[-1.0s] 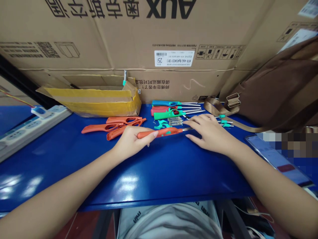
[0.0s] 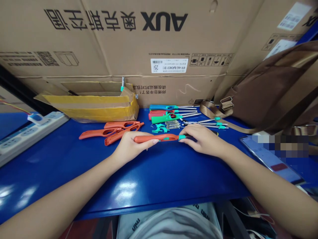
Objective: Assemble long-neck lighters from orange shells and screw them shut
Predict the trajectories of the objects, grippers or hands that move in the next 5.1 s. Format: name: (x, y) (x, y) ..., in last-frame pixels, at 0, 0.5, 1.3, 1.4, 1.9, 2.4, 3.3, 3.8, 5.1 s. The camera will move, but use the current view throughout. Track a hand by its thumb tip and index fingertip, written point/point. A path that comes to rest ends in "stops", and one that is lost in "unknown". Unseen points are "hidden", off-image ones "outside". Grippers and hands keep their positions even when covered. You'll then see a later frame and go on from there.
orange long-neck lighter with green collar: (161, 138) (162, 142) (163, 142) (163, 142) (170, 146) (170, 148) (172, 146) (173, 145) (181, 148)
black and yellow screwdriver: (211, 133) (211, 133) (211, 133) (211, 133) (211, 133) (211, 133) (200, 127) (185, 125) (197, 119)
left hand: (158, 141)/(156, 141) (160, 145)/(157, 149) (161, 151)/(162, 139) (160, 149)/(161, 137) (161, 150)/(163, 142) (165, 154)/(166, 150) (167, 142)/(167, 127) (165, 159)/(168, 142) (168, 161)/(168, 149)
right hand: (180, 141)/(181, 139) (180, 143)/(177, 142) (180, 139)/(182, 139) (182, 139)/(183, 137) (180, 153)/(181, 150) (178, 150)/(184, 151) (202, 130)/(206, 133) (183, 125)/(182, 126) (202, 103)/(203, 114)

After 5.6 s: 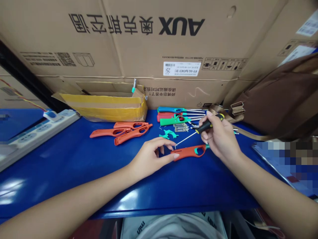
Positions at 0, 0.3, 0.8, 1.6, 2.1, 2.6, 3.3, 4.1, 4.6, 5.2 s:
orange long-neck lighter with green collar: (191, 152) (191, 151) (190, 151) (190, 152) (191, 156) (191, 156) (191, 157) (188, 159) (191, 158) (190, 157)
black and yellow screwdriver: (203, 127) (200, 132) (199, 137) (200, 133) (201, 138) (200, 138) (195, 141) (199, 148) (199, 146) (200, 144)
left hand: (178, 157)/(176, 148) (177, 154)/(178, 155) (176, 158)/(177, 159) (177, 162)/(179, 150) (180, 168)/(182, 156) (180, 168)/(183, 157) (180, 169)/(182, 158) (179, 169)/(184, 158) stops
right hand: (205, 110)/(205, 122) (202, 114)/(202, 126) (200, 121)/(201, 130) (198, 126)/(200, 121) (193, 132)/(196, 130) (191, 135)/(194, 130) (192, 144)/(191, 121) (191, 155)/(189, 138) (207, 148)/(192, 127) (193, 143)/(191, 133)

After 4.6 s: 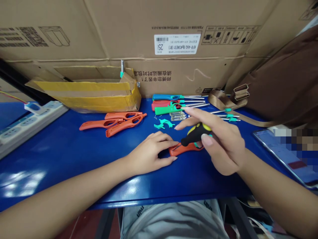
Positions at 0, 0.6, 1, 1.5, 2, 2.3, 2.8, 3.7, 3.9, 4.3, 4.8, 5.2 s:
right hand: (202, 137)/(183, 113) (187, 132)/(185, 121) (185, 131)/(183, 120) (191, 133)/(184, 109) (196, 132)/(182, 112) (193, 134)/(182, 113) (194, 144)/(177, 121) (194, 139)/(179, 118) (186, 142)/(179, 124) (188, 143)/(179, 126) (196, 135)/(180, 110) (196, 138)/(179, 113)

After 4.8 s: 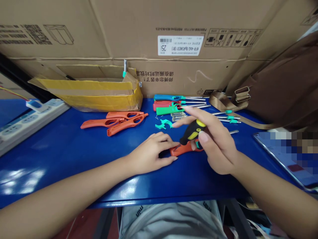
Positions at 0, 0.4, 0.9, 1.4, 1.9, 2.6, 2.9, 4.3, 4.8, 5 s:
orange long-neck lighter with green collar: (187, 147) (187, 148) (186, 149) (184, 150) (187, 148) (186, 151) (176, 145) (172, 100) stops
black and yellow screwdriver: (189, 134) (188, 136) (189, 136) (188, 139) (186, 134) (193, 133) (197, 112) (196, 130) (198, 122) (201, 115)
orange slotted shell half: (126, 125) (126, 125) (126, 125) (126, 125) (126, 125) (126, 125) (126, 125) (126, 125) (126, 125) (134, 119)
left hand: (176, 159)/(180, 151) (176, 159)/(179, 152) (176, 158)/(180, 151) (176, 158)/(180, 151) (176, 158)/(180, 149) (173, 160)/(180, 151) (160, 155)/(166, 147) (163, 100)/(162, 98) (148, 114)/(147, 112) (135, 127)/(135, 117)
right hand: (198, 136)/(183, 111) (198, 139)/(183, 114) (190, 139)/(183, 122) (187, 144)/(178, 125) (193, 138)/(178, 119) (188, 143)/(184, 125) (197, 113)/(200, 105) (191, 122)/(188, 120) (191, 120)/(195, 120) (195, 116)/(200, 118)

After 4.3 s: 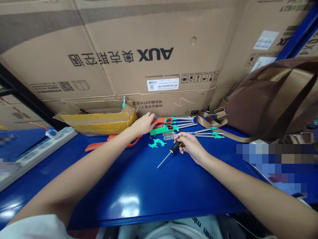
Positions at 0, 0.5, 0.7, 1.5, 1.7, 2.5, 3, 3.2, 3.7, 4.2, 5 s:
black and yellow screwdriver: (175, 147) (176, 141) (177, 136) (195, 141) (197, 141) (190, 139) stops
orange slotted shell half: (133, 142) (133, 142) (127, 142) (119, 156) (123, 167) (163, 162) (165, 160) (165, 159) (165, 169) (173, 169) (168, 168)
orange shell half: hidden hidden hidden (122, 154) (126, 165) (156, 162) (155, 163) (156, 162) (162, 156) (168, 154) (168, 154)
left hand: (156, 122)/(155, 121) (142, 136)/(142, 134) (131, 147)/(132, 139) (111, 163)/(118, 157) (114, 174)/(121, 169) (155, 171)/(161, 163) (157, 169)/(162, 162) (158, 170)/(160, 162) (158, 163)/(161, 155) (164, 181)/(165, 172) (160, 177)/(162, 166)
right hand: (177, 140)/(175, 139) (176, 139)/(180, 138) (178, 136)/(184, 136) (202, 144)/(195, 141) (203, 145)/(197, 142) (171, 170)/(171, 161) (176, 163)/(174, 157) (177, 160)/(177, 156) (170, 176)/(171, 168) (198, 133)/(195, 133) (202, 136)/(199, 138)

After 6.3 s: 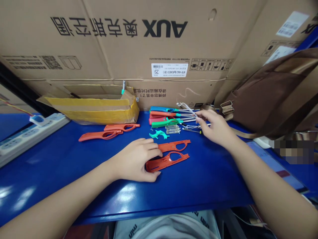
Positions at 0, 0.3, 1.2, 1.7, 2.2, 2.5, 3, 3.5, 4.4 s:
orange slotted shell half: (166, 162) (167, 161) (166, 161) (158, 156) stops
orange shell half: (171, 146) (172, 145) (166, 142) stops
small igniter with white wires: (188, 110) (174, 127) (172, 134) (167, 142) (167, 146) (167, 146) (166, 147) (168, 146) (167, 153)
left hand: (157, 173)/(161, 160) (165, 178)/(172, 154) (161, 169)/(163, 159) (158, 159)/(154, 151) (157, 145)/(156, 146) (156, 144)/(153, 149) (157, 145)/(153, 150) (160, 148)/(163, 148) (162, 159)/(168, 159)
right hand: (197, 118)/(192, 117) (186, 129)/(180, 128) (185, 133)/(182, 133) (182, 140)/(185, 147) (180, 145)/(176, 146) (178, 146)/(178, 148) (179, 148)/(178, 149) (179, 147)/(177, 148) (176, 150)/(177, 150)

